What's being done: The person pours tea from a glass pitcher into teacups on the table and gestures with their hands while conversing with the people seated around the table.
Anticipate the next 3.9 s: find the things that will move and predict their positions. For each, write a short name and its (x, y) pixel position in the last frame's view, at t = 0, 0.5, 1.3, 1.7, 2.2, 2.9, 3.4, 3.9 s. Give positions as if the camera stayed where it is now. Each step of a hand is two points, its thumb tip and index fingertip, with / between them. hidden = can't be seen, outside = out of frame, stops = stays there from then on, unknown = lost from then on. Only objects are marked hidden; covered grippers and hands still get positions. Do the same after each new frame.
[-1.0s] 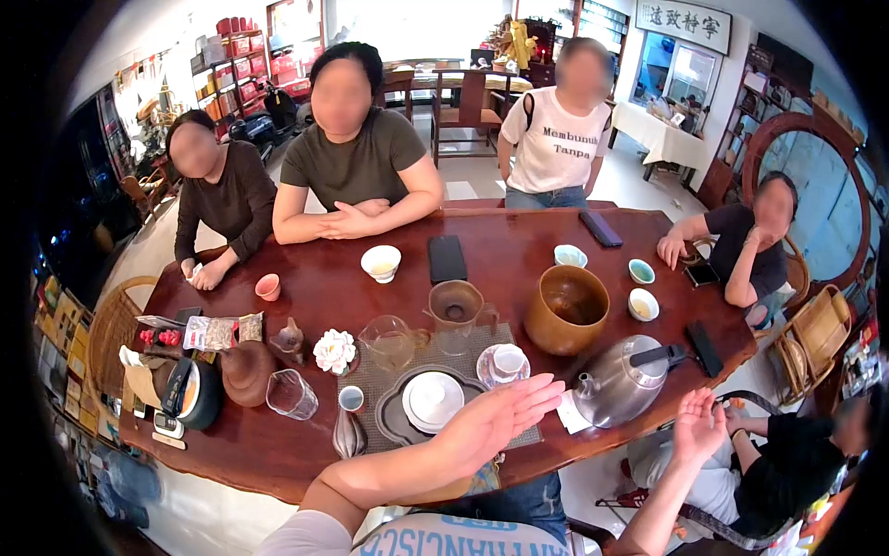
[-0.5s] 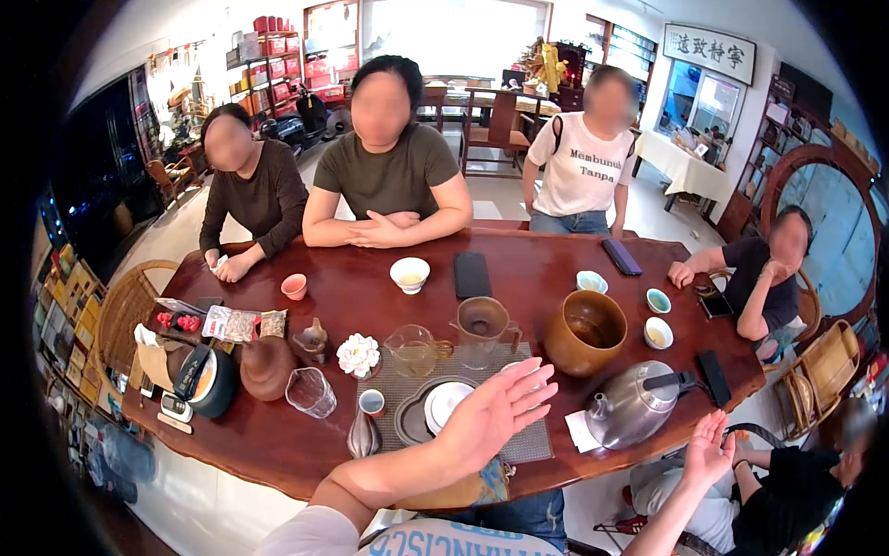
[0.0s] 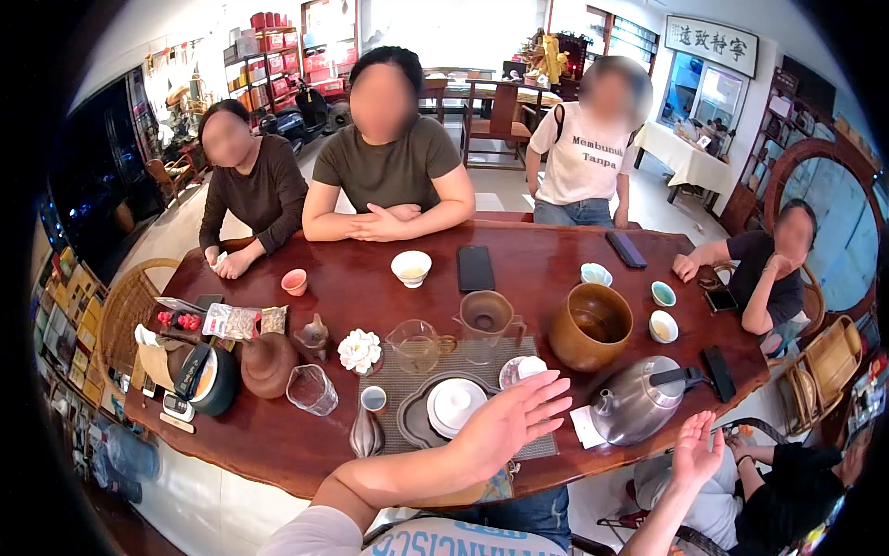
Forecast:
right hand: (718, 430)/(713, 415) (723, 429)/(719, 410) (606, 447)/(604, 449) (601, 450)/(598, 451) (608, 448)/(600, 446) (653, 444)/(612, 426) (591, 441)/(549, 437) (567, 453)/(515, 454)

